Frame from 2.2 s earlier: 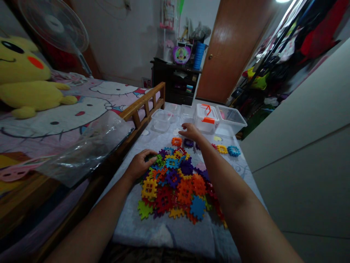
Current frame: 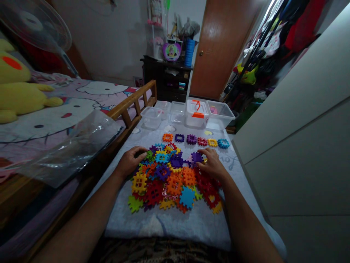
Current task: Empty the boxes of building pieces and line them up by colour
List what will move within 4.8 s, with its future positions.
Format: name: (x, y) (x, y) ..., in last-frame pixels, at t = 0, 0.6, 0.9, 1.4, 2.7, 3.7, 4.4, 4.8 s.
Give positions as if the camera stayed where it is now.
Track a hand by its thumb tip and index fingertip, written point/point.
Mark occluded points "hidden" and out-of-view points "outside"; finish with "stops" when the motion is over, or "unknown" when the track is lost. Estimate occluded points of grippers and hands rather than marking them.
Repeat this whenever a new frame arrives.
solid dark purple tile: (176, 161) (176, 161) (176, 159) (197, 155) (195, 156) (180, 135) stops
right hand: (198, 164)/(196, 154) (180, 171)/(176, 165) (183, 168)/(181, 167) (203, 152)/(201, 152) (198, 163)/(195, 151) (180, 139)/(181, 131) (179, 142)/(179, 134) (182, 143)/(181, 138)

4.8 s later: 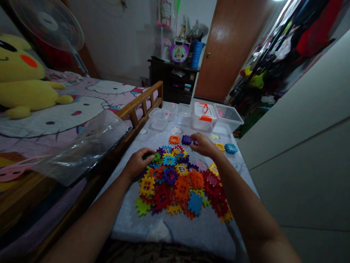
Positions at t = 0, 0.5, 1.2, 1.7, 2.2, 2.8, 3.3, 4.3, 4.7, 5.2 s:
yellow window tile: (182, 169) (182, 169) (183, 171) (201, 156) (203, 161) (204, 161) (204, 161) (203, 160) (203, 160) (207, 160)
yellow cut-out tile: (214, 169) (214, 169) (214, 169) hidden hidden (217, 169) (217, 163) (206, 159) (205, 159) (209, 159)
right hand: (190, 147)/(188, 141) (191, 163)/(186, 158) (186, 177)/(180, 167) (199, 159)/(195, 158) (208, 159)/(205, 157) (217, 164)/(217, 162) (214, 164)/(215, 161) (202, 164)/(205, 158) (202, 164)/(205, 157) (207, 166)/(208, 156)

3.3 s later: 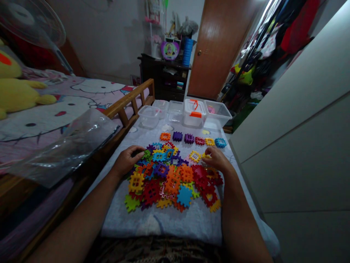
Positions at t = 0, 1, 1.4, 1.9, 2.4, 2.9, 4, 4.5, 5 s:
yellow window tile: (195, 156) (193, 155) (194, 155) (198, 155) (209, 142) stops
yellow cut-out tile: (206, 157) (196, 153) (195, 154) (199, 154) (209, 140) stops
solid red tile: (199, 172) (199, 172) (199, 172) (199, 172) (199, 172) (199, 172) (200, 170) (202, 158) (203, 158)
right hand: (205, 158)/(206, 155) (193, 159)/(195, 153) (193, 159)/(196, 153) (198, 161)/(199, 151) (207, 147)/(207, 139) (210, 146)/(208, 138) (203, 177)/(198, 167) (205, 157)/(204, 162) (201, 175)/(202, 173)

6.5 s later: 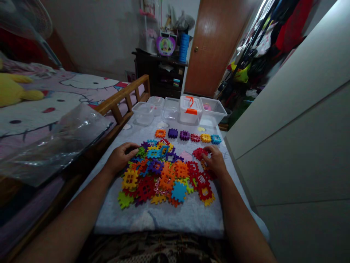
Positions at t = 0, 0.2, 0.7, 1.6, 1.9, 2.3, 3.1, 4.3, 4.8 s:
solid red tile: (198, 154) (199, 153) (199, 154) (198, 153) (198, 152) (196, 137) stops
red cut-out tile: (204, 152) (201, 152) (200, 153) (200, 152) (199, 151) (197, 135) stops
yellow frame tile: (206, 165) (206, 165) (206, 165) (206, 165) (206, 165) (206, 165) (206, 165) (205, 163) (208, 153)
right hand: (203, 154)/(203, 152) (200, 158)/(203, 148) (198, 156)/(202, 146) (195, 156)/(202, 152) (196, 155)/(202, 152) (196, 141)/(196, 133) (196, 142)/(195, 132) (205, 166)/(207, 160) (208, 149)/(208, 148)

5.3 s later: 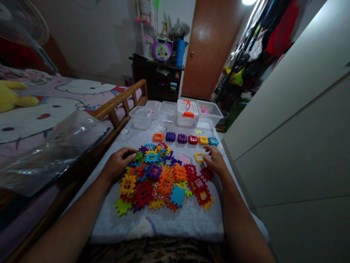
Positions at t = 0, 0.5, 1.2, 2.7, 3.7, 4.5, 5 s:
yellow frame tile: (199, 157) (198, 158) (203, 139) stops
red frame tile: (190, 171) (190, 171) (190, 171) (190, 171) (190, 171) (190, 170) (193, 164)
right hand: (203, 157)/(201, 149) (202, 163)/(198, 155) (204, 144)/(204, 136) (214, 148)/(211, 139) (215, 147)/(213, 134) (196, 191)/(188, 167) (201, 175)/(200, 161)

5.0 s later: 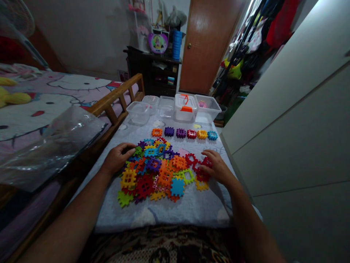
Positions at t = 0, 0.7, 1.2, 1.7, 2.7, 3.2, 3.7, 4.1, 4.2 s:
red frame tile: (190, 159) (190, 159) (192, 152) (197, 153) (197, 150) stops
red frame tile: (206, 163) (208, 160) (205, 158) (203, 156) (203, 154) (200, 153) (200, 150) stops
right hand: (200, 167)/(199, 155) (199, 180)/(196, 162) (193, 159)/(192, 148) (199, 155)/(200, 153) (199, 156)/(195, 150) (197, 156)/(196, 156) (198, 152)/(199, 151) (197, 154)/(198, 144) (197, 154)/(197, 144)

